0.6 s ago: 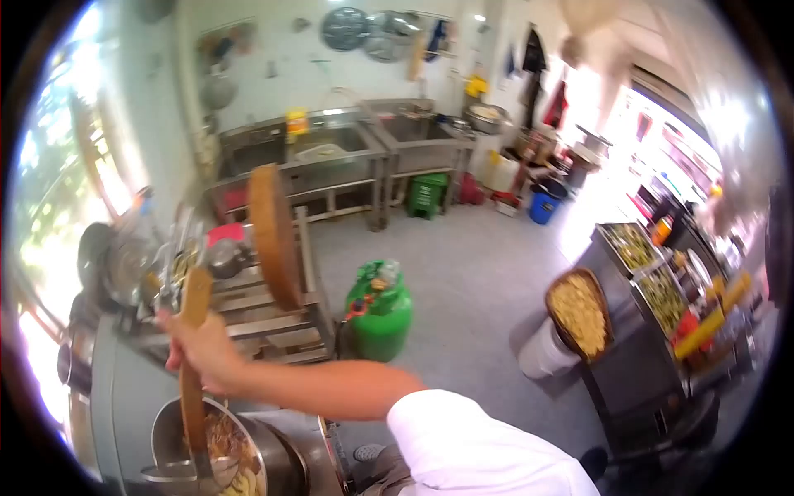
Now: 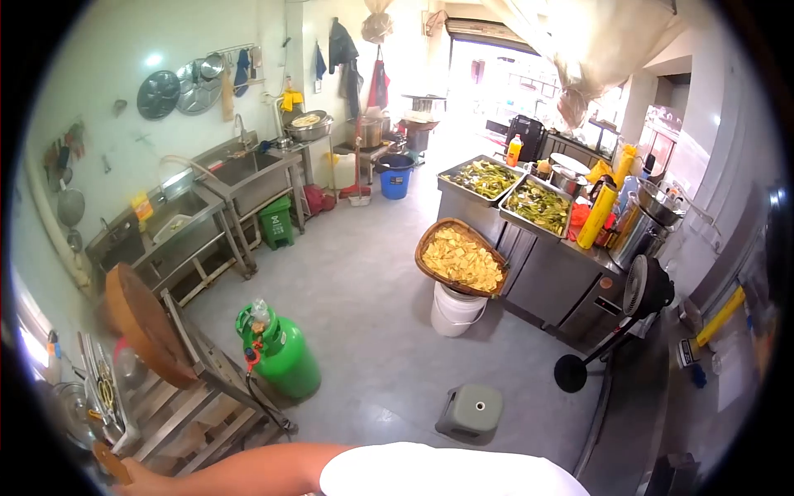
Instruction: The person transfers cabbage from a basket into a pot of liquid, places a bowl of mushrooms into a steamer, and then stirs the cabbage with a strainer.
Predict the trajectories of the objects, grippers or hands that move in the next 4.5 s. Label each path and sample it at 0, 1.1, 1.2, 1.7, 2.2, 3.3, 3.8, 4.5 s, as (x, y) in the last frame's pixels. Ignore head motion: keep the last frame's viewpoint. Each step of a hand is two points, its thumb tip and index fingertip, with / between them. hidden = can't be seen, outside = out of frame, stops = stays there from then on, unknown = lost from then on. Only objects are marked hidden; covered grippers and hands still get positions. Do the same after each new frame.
mesh strainer with wooden handle: (112, 465) hidden hidden hidden hidden hidden outside outside
left hand: (312, 445)/(314, 451) (318, 486)/(321, 490) outside outside outside outside outside outside

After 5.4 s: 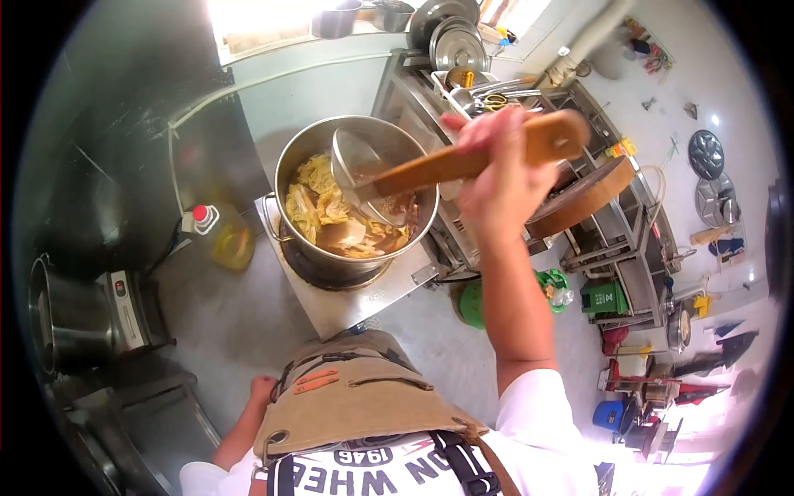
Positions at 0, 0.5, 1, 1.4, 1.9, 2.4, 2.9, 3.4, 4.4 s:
mesh strainer with wooden handle: (391, 182) (330, 124) (322, 163) (332, 125) (388, 152) (420, 180) (410, 196) (434, 221) (387, 243)
left hand: (275, 381)/(275, 385) (282, 398)/(283, 402) (291, 412)/(287, 411) (281, 394)/(282, 398) (277, 390)/(278, 394) (272, 382)/(271, 386) (269, 377)/(270, 384) (265, 369)/(263, 371) (253, 393)/(253, 394)
right hand: (511, 115)/(501, 119) outside (295, 37)/(308, 24) outside (452, 1)/outside (563, 60)/(555, 76) (527, 124)/(530, 138) (594, 190)/(586, 199) (515, 325)/(514, 319)

